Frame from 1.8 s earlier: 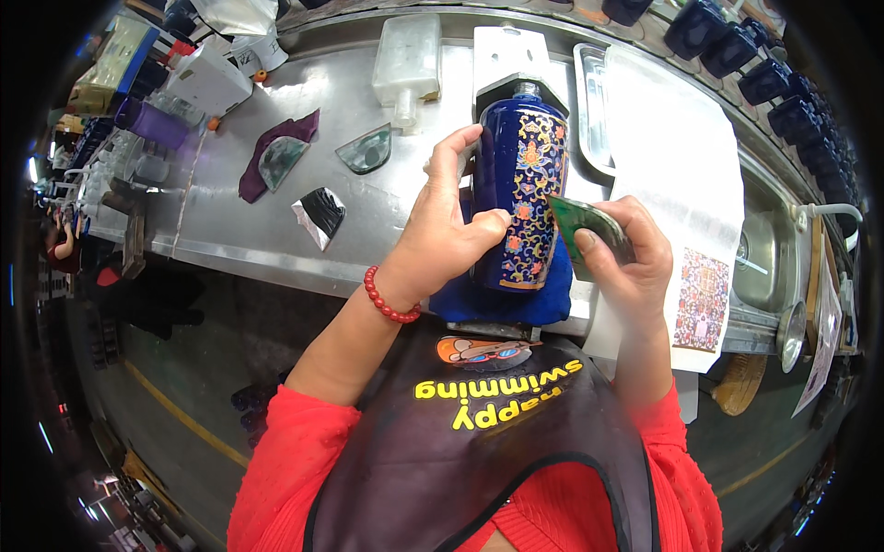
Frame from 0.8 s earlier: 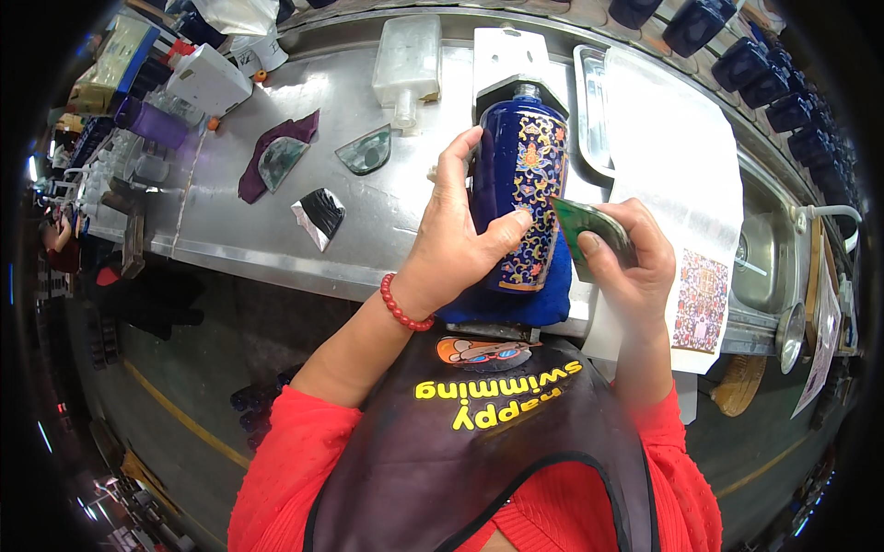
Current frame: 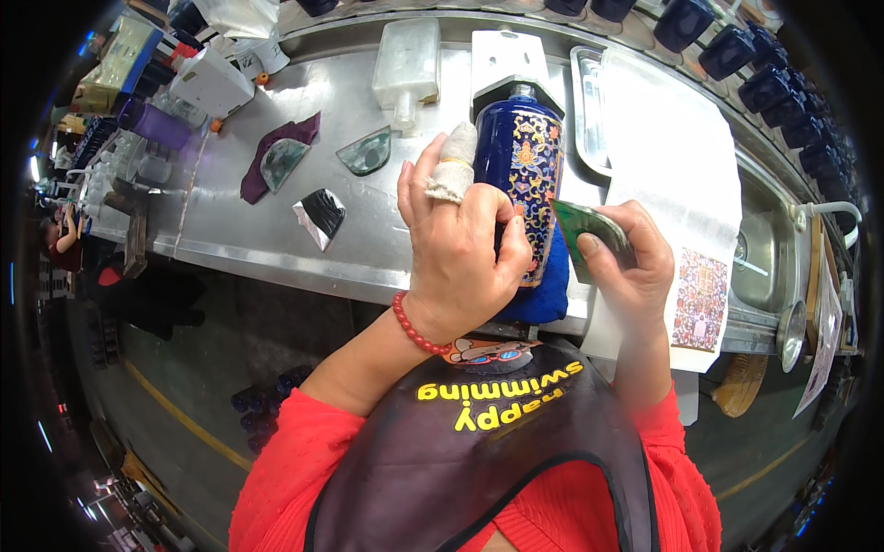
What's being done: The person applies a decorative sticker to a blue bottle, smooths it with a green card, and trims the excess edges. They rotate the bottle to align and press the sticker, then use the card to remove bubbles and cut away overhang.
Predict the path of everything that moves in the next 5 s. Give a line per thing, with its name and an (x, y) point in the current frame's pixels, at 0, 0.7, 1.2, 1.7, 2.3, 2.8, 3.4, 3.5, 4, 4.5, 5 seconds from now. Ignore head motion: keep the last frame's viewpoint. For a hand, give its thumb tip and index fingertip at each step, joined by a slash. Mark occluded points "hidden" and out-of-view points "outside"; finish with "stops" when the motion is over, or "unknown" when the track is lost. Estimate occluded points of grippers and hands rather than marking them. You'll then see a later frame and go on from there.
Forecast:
green scraper card: (591, 235) (567, 233) (540, 240) (539, 237) (556, 225) (566, 226) (582, 233) (585, 234) (573, 245) (566, 239) (558, 238)
left hand: (512, 222)/(503, 209) (505, 254)/(522, 217) (496, 262)/(516, 227) (496, 261)/(518, 226) (499, 259)/(521, 226) (500, 260)/(523, 226) (524, 259)/(520, 204) (525, 262)/(518, 201) (507, 247)/(490, 187) (501, 245)/(485, 188) (500, 252)/(473, 185)
right hand: (581, 237)/(589, 219) (572, 250)/(570, 217) (552, 257)/(544, 231) (551, 259)/(545, 227) (558, 239)/(553, 205) (568, 222)/(565, 201) (580, 229)/(578, 207) (581, 231)/(579, 209) (575, 241)/(569, 222) (566, 235)/(560, 213) (556, 237)/(553, 214)

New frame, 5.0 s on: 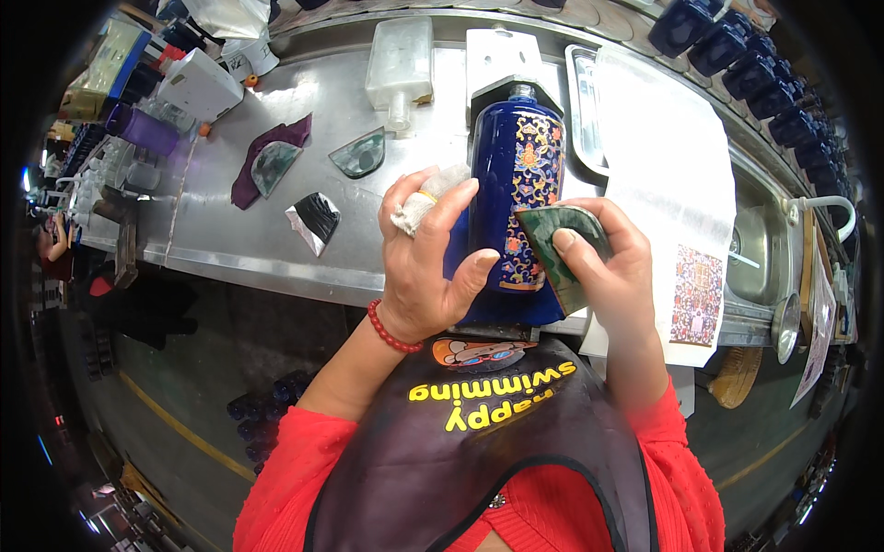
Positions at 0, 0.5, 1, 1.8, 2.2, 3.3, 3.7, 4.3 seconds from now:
blue ceramic bottle: (518, 190) (518, 190) (518, 190) (518, 190) (520, 196) (499, 186) (486, 187) (463, 198)
green scraper card: (559, 240) (587, 237) (589, 241) (549, 296) hidden hidden hidden hidden
ornate patterned decal: (696, 295) (696, 295) (696, 295) (696, 295) (696, 295) (692, 294) (696, 303) (727, 250)
left hand: (503, 257)/(475, 188) (541, 303)/(516, 207) (526, 304)/(512, 213) (493, 317)/(498, 275) (494, 277)/(447, 188) (468, 265)/(426, 194) (458, 273)/(410, 200) (449, 297)/(390, 214)
right hand: (558, 239)/(554, 216) (589, 232)/(584, 215) (586, 236)/(584, 216) (556, 311)/(551, 287) (653, 301)/(651, 269) (726, 263)/(727, 263) (722, 272)/(725, 272) (750, 238)/(752, 239)

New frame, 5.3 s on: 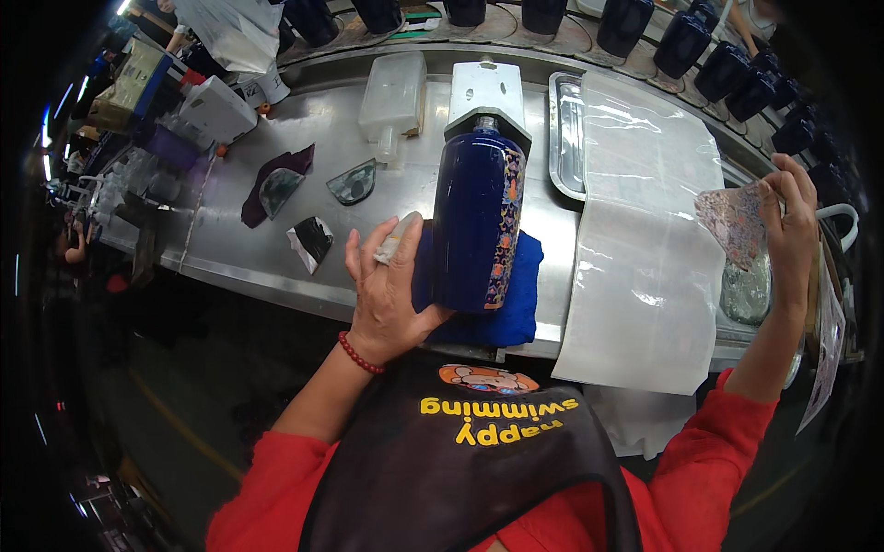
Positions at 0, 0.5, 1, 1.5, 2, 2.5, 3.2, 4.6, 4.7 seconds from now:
ornate patterned decal: (735, 221) (590, 212) (566, 249) (554, 258) (501, 269) (529, 291) (497, 273) (495, 304) (499, 309)
left hand: (464, 302)/(426, 222) (461, 297)/(444, 221) (531, 237)/(561, 191) (487, 266)/(483, 241) (460, 258)/(456, 244) (464, 291)/(467, 273) (516, 272)/(502, 244) (469, 311)/(457, 288) (479, 321)/(461, 297)
right hand: (766, 185)/(769, 186) (672, 166)/(682, 167) (645, 225)/(668, 227) (650, 283)/(670, 287) (600, 263)/(616, 259) (640, 312)/(656, 315) (557, 275)/(564, 170) (539, 350)/(546, 287) (529, 349)/(545, 285)

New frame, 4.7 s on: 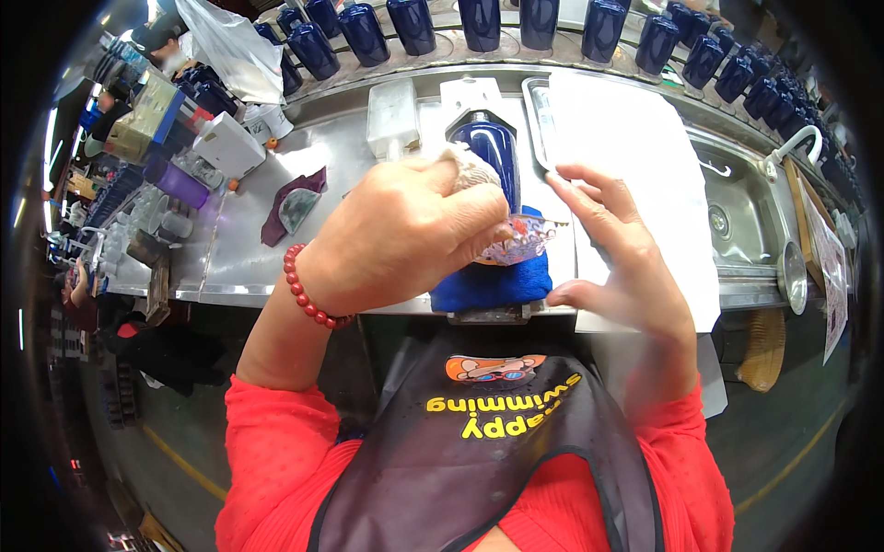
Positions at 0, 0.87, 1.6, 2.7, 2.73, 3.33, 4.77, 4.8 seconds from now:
blue ceramic bottle: (492, 168) (492, 168) (492, 168) (492, 168) (492, 168) (492, 168) (484, 190) (484, 190)
ornate patterned decal: (515, 239) (476, 228) (480, 204) (481, 199) (481, 198) (483, 197) (491, 198) (491, 198)
left hand: (502, 238)/(485, 218) (454, 172)/(439, 181) (448, 155)/(442, 164) (462, 161)/(462, 139) (463, 161)/(462, 141) (476, 183)/(479, 150) (500, 274)/(490, 212) (500, 275)/(490, 211)
right hand: (547, 280)/(548, 215) (516, 190)/(531, 191) (515, 153)/(529, 166) (513, 143)/(515, 134) (513, 143)/(516, 134) (510, 125)/(519, 127) (514, 224)/(513, 165) (514, 225)/(514, 166)

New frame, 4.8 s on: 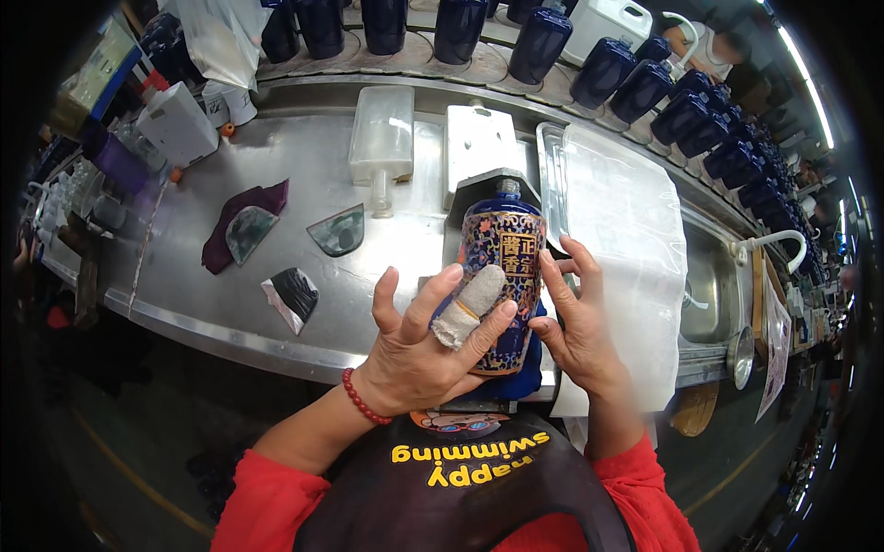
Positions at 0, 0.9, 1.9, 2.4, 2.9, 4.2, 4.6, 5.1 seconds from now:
green scraper card: hidden hidden hidden hidden (547, 309) hidden (558, 288) (560, 305)
left hand: (497, 370)/(504, 308) (500, 343)/(486, 249) (497, 338)/(477, 233) (497, 324)/(477, 217) (486, 341)/(487, 220) (490, 332)/(477, 211) (481, 366)/(452, 225) (498, 361)/(479, 282)
right hand: (523, 322)/(537, 256) (513, 327)/(530, 260) (515, 322)/(533, 248) (523, 309)/(541, 233) (511, 333)/(533, 242) (514, 317)/(536, 218) (525, 328)/(546, 222) (534, 330)/(554, 240)

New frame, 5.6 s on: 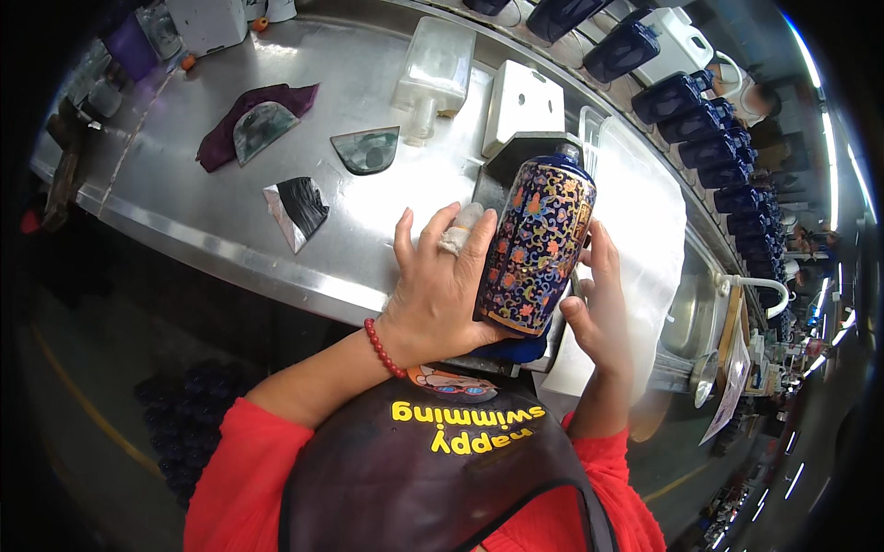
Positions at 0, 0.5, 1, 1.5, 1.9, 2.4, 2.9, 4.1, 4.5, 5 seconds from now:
blue ceramic bottle: (537, 244) (542, 239) (541, 237) (536, 231) (532, 253) (525, 243) (520, 230) (515, 235) (528, 231) (531, 231)
green scraper card: hidden hidden hidden (605, 255) (574, 303) (567, 291) hidden hidden (568, 257) (575, 263)
ornate patterned decal: (551, 253) (553, 248) (552, 246) (549, 237) (544, 260) (538, 248) (524, 235) (512, 243) (522, 237) (526, 238)
left hand: (514, 336)/(491, 217) (529, 318)/(518, 233) (524, 314)/(523, 230) (513, 295)/(518, 197) (511, 322)/(536, 222) (496, 324)/(523, 208) (494, 328)/(500, 207) (485, 339)/(509, 215) (522, 244)/(506, 149) (518, 313)/(514, 168)
right hand: (557, 298)/(592, 220) (558, 244)/(572, 184) (554, 239)/(570, 176) (575, 262)/(598, 193) (549, 318)/(577, 233) (533, 322)/(567, 224) (549, 298)/(570, 224) (545, 286)/(571, 205) (526, 273)/(560, 192) (536, 283)/(574, 198)

